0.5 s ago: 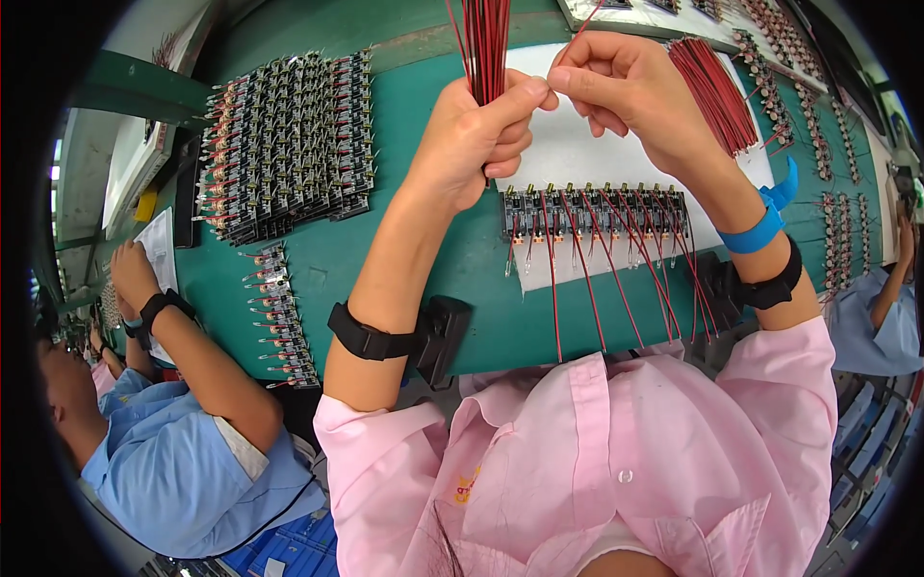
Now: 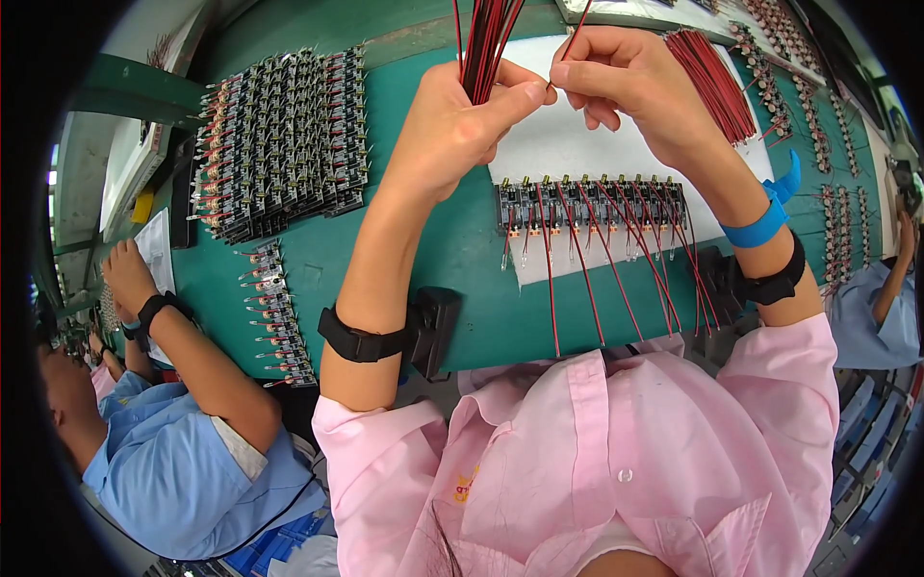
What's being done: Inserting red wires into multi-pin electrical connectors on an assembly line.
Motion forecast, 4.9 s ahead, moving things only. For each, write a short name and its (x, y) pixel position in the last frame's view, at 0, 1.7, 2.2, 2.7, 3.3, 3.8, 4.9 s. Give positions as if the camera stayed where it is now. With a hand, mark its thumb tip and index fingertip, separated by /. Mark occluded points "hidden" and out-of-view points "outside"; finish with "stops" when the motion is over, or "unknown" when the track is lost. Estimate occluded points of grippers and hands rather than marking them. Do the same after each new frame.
bundle of red wires: (484, 58) (432, 57) (433, 57) (434, 59) (435, 56) (352, 64) (371, 259)
single red wire: (576, 30) (504, 112) (505, 115) (504, 117) (504, 119) (520, 129) (534, 249)
left hand: (545, 88)/(543, 105) (505, 47)/(486, 75) (507, 48)/(484, 73) (509, 45)/(485, 69) (511, 45)/(486, 67) outside/(430, 42) (418, 234)/(422, 278)
right hand: (556, 69)/(567, 87) (523, 171)/(538, 168) (525, 169)/(541, 165) unknown

